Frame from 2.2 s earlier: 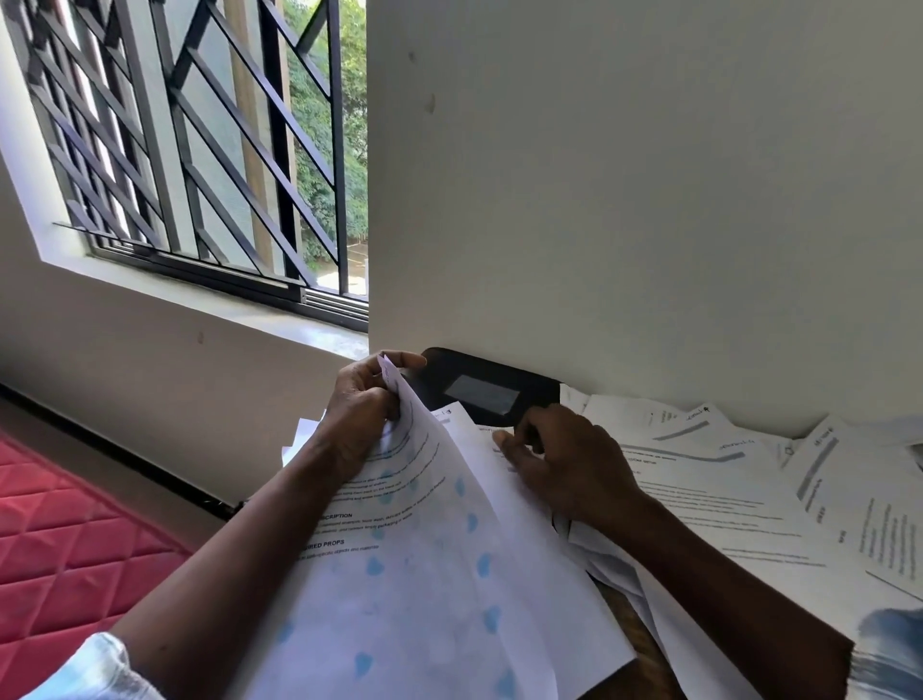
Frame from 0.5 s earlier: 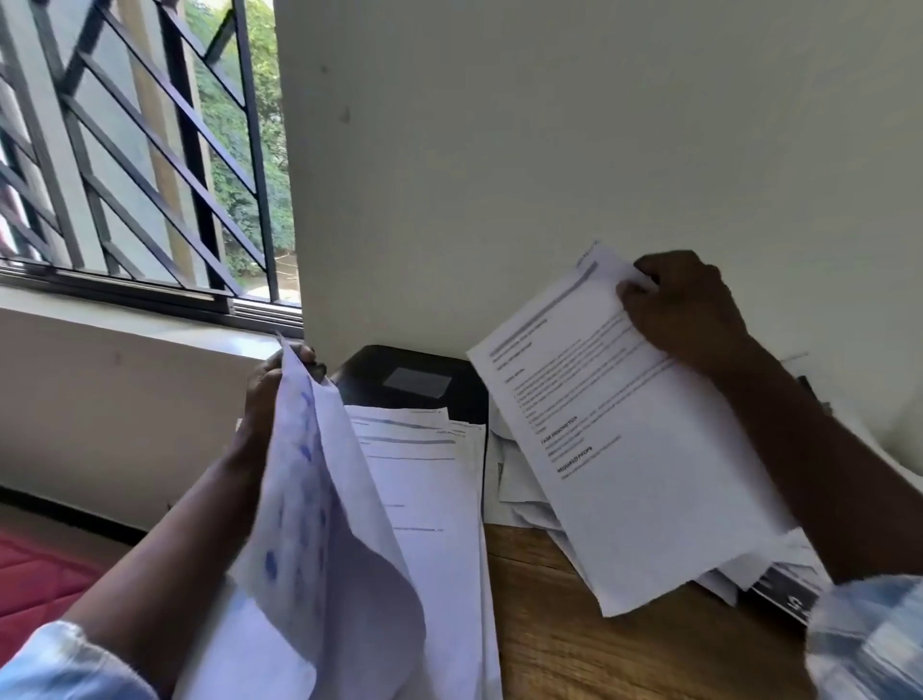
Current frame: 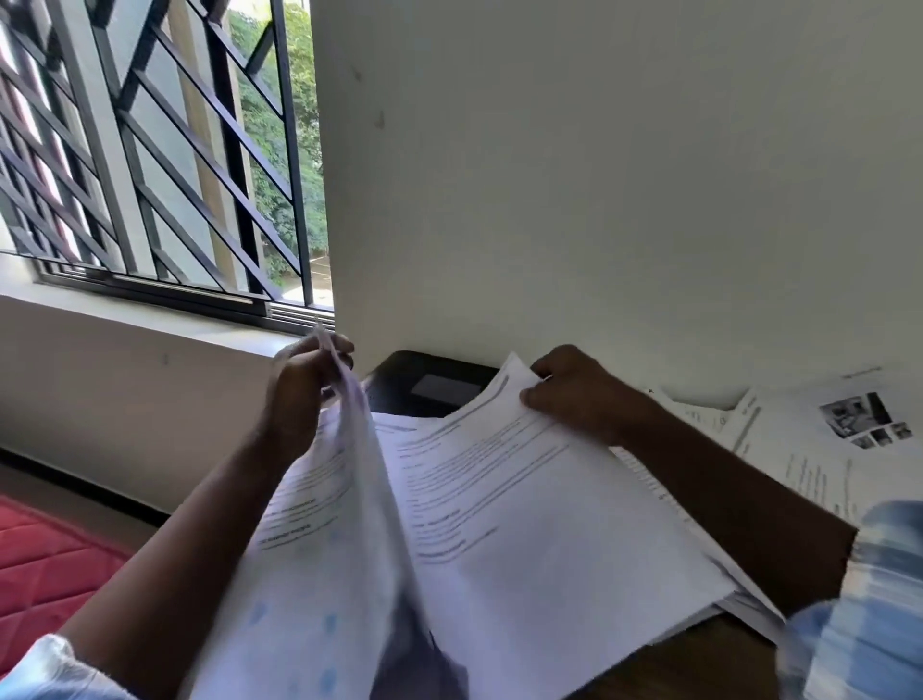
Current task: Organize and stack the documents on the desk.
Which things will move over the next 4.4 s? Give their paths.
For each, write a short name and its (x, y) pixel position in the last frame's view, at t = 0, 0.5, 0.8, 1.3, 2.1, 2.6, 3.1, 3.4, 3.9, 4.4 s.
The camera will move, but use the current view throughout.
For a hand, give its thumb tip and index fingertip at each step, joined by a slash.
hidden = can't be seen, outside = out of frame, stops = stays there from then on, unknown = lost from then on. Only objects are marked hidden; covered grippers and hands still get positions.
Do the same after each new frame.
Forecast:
paper stack with blue spots: (317, 556) (388, 559) (385, 568) (390, 571) (393, 570) (377, 564) (380, 570) (384, 565) (392, 563) (393, 566)
single printed sheet: (541, 534) (495, 535) hidden hidden hidden hidden hidden hidden hidden hidden
left hand: (345, 359)/(360, 346) (411, 402)/(418, 403) (397, 400)/(401, 386) (390, 404)/(403, 397) (407, 417)/(420, 415) (397, 431)/(418, 414) (400, 431)/(419, 425) (401, 426)/(443, 407) (412, 418)/(436, 417) (421, 421)/(414, 428)
right hand: (529, 398)/(529, 400) (465, 416)/(459, 454) (479, 423)/(465, 426) (492, 447)/(506, 441) (461, 472)/(471, 423) (524, 442)/(521, 420) (500, 434)/(513, 446) (481, 437)/(481, 440) (499, 433)/(479, 415) (476, 458)/(477, 453)

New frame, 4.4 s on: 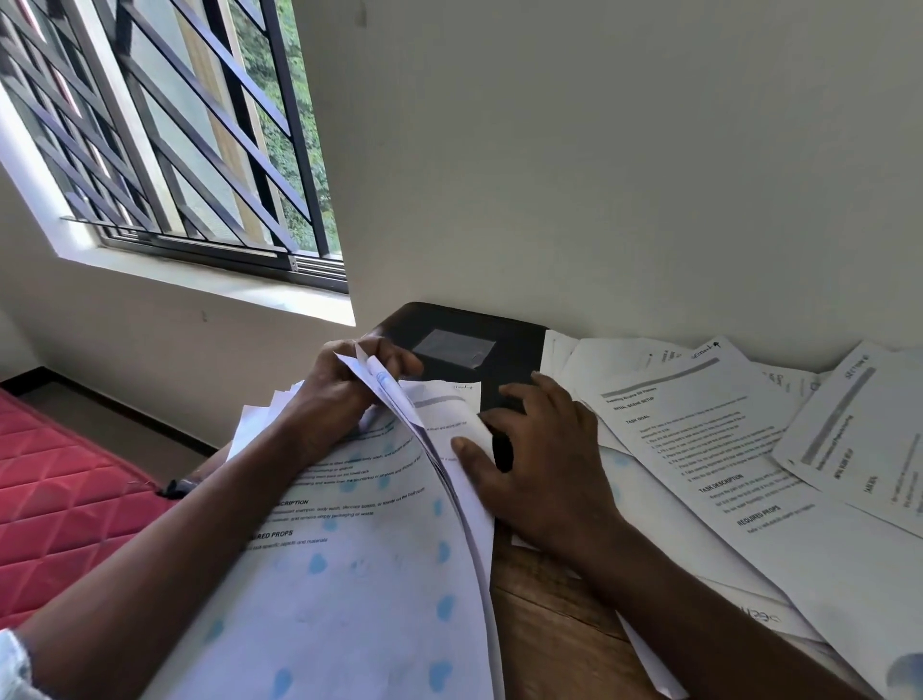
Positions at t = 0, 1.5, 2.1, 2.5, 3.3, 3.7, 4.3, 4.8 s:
paper stack with blue spots: (361, 556) (382, 548) (773, 257) outside outside outside (837, 644) outside
left hand: (398, 389)/(395, 395) (387, 359)/(393, 313) (525, 309)/(491, 218) (705, 278)/(648, 224) (741, 534)/(704, 464) (696, 480)/(676, 455) (805, 555)/(762, 278) (515, 581)/(527, 616)
right hand: (461, 435)/(476, 424) (424, 446)/(456, 425) outside outside outside outside outside unknown

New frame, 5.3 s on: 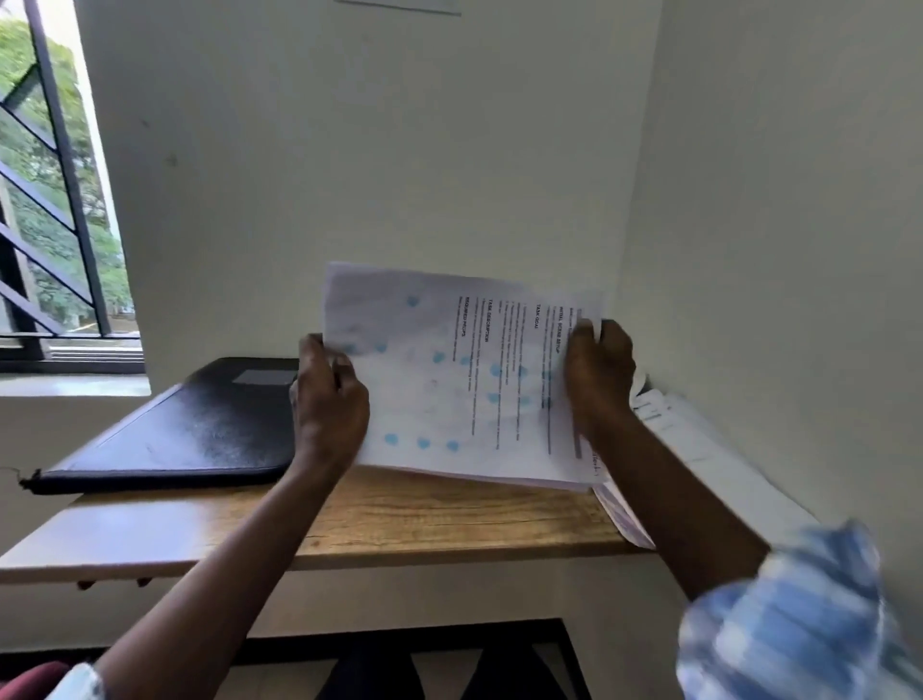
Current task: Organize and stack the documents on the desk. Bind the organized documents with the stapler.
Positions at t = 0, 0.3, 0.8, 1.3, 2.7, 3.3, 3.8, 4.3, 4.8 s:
paper stack with blue spots: (464, 375) (481, 411) (492, 454) (519, 434) (505, 445) (508, 450) stops
left hand: (338, 365)/(342, 359) (383, 404)/(383, 388) (520, 376)/(514, 357) (599, 392)/(602, 380) (538, 345)/(542, 338) (552, 344)/(542, 348) (557, 344)/(549, 358) stops
right hand: (586, 323)/(577, 335) (568, 362)/(566, 363) (579, 392)/(581, 395) (578, 396)/(577, 372) (581, 385)/(581, 388) (579, 384)/(580, 384) (578, 383)/(577, 381) (576, 387)/(574, 379) (575, 384)/(574, 374)

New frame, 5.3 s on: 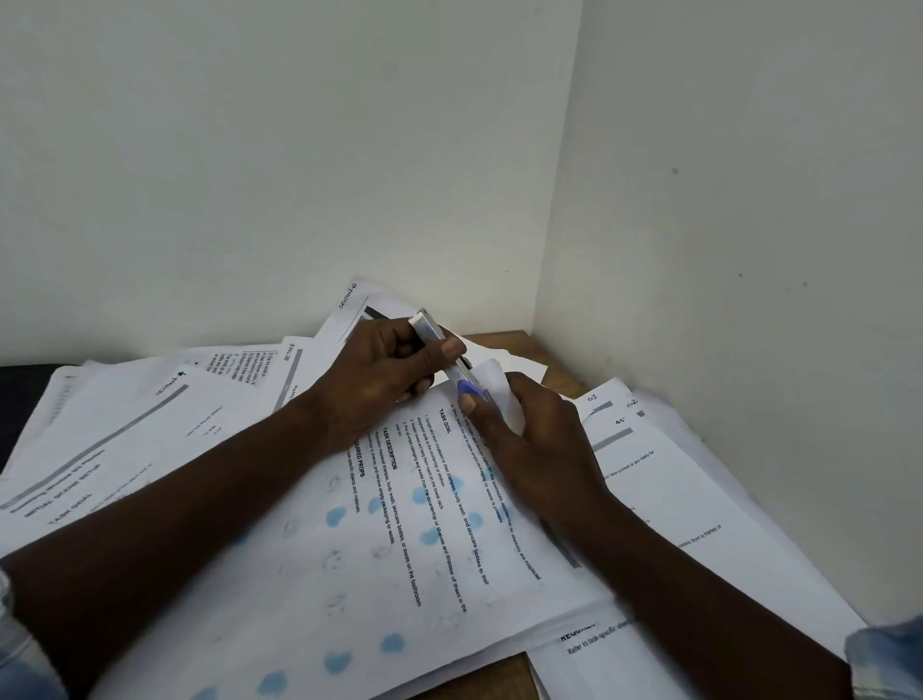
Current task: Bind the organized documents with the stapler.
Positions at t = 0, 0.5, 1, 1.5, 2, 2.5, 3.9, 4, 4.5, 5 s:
paper stack with blue spots: (378, 548) (378, 553) (374, 545) (338, 503) outside outside outside stops
blue and silver stapler: (448, 357) (433, 341) (426, 377) (405, 407) (375, 448) (375, 448) (412, 399) (424, 404) (545, 343) (549, 358)
left hand: (454, 343)/(458, 359) (432, 322)/(441, 334) (437, 362)/(410, 376) (345, 319)/(350, 323) outside outside (271, 512)/(311, 452) (268, 514)/(311, 452) (250, 519)/(313, 450) (261, 522)/(316, 451)
right hand: (470, 386)/(486, 405) (469, 388)/(469, 385) (489, 386)/(476, 383) (417, 318)/(419, 359) (74, 449)/(120, 491) (23, 604)/(69, 525) (443, 412)/(418, 392) (443, 412)/(424, 382) (542, 354)/(562, 346) (553, 420)/(590, 401)

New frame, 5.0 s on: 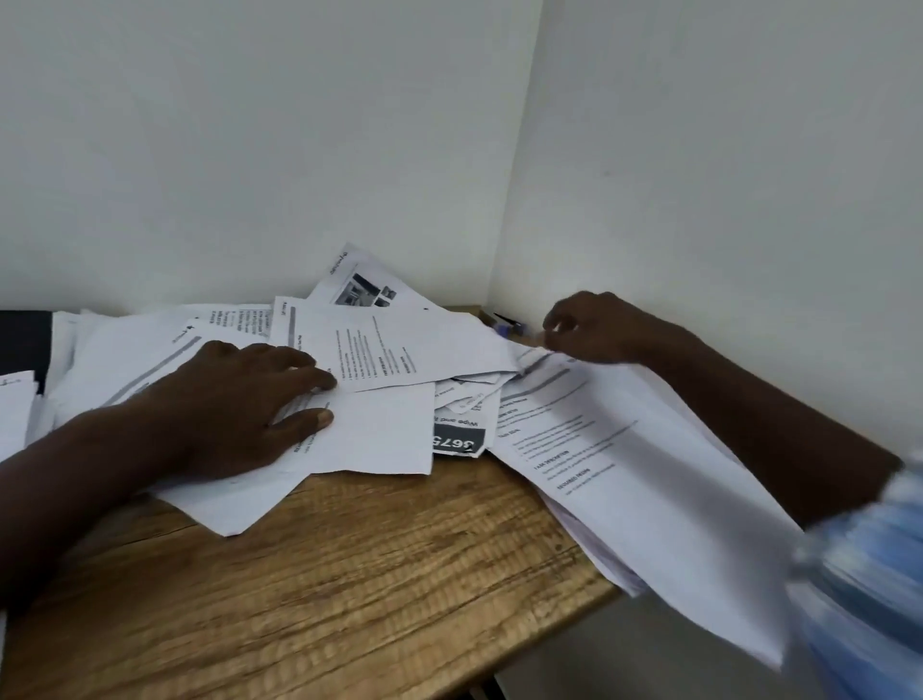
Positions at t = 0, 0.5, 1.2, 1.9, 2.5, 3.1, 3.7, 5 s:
white printed paper stack: (649, 483) (615, 466) (623, 453) (501, 340) (392, 356) (355, 396) (325, 442) (313, 480)
left hand: (332, 403)/(339, 376) (572, 445)/(521, 466) (629, 457)/(590, 438) (393, 334)/(427, 286) (282, 262)/(277, 224) (325, 252)/(303, 208) (297, 303)/(301, 294) (303, 346)/(313, 349)
right hand: (532, 342)/(551, 338) (632, 441)/(641, 455) (652, 443)/(660, 462) (667, 315)/(647, 275) (484, 254)/(485, 227) (397, 272)/(399, 262) (384, 320)/(375, 333) (374, 338)/(390, 342)

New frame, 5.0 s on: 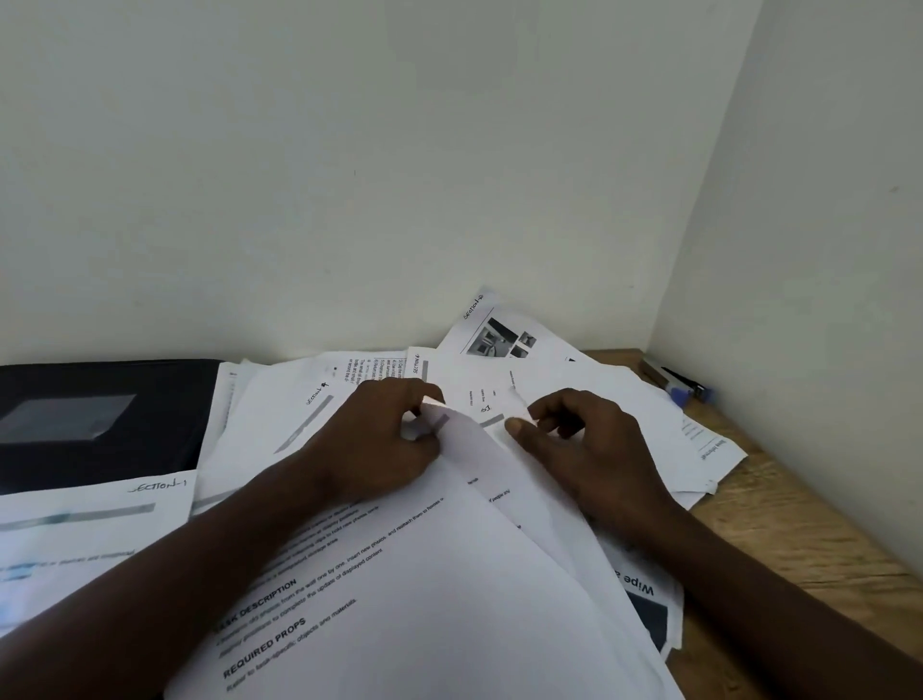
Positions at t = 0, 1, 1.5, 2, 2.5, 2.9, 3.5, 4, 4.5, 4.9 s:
white printed paper stack: (433, 592) (447, 555) (396, 588) (435, 587) (435, 587) (437, 580) (435, 581) (438, 587) (429, 586) (447, 574)
single printed task sheet: hidden (742, 332) (603, 518) (468, 596) (436, 595) (429, 596) (420, 612) (430, 602) (414, 608) (448, 582)
left hand: (432, 429)/(442, 431) (415, 393)/(407, 394) (417, 377)/(413, 383) (409, 433)/(417, 428) (415, 438)/(424, 430) (430, 447)/(423, 420) (408, 462)/(434, 436) (412, 447)/(412, 436) (414, 440)/(435, 414) (434, 413)/(429, 398)
right hand: (514, 421)/(532, 423) (774, 90)/(758, 100) (506, 366)/(539, 380) (510, 342)/(513, 376) (504, 413)/(520, 418) (524, 385)/(515, 424) (512, 413)/(527, 396) (524, 389)/(515, 425) (511, 427)/(520, 408) (520, 379)/(499, 422)

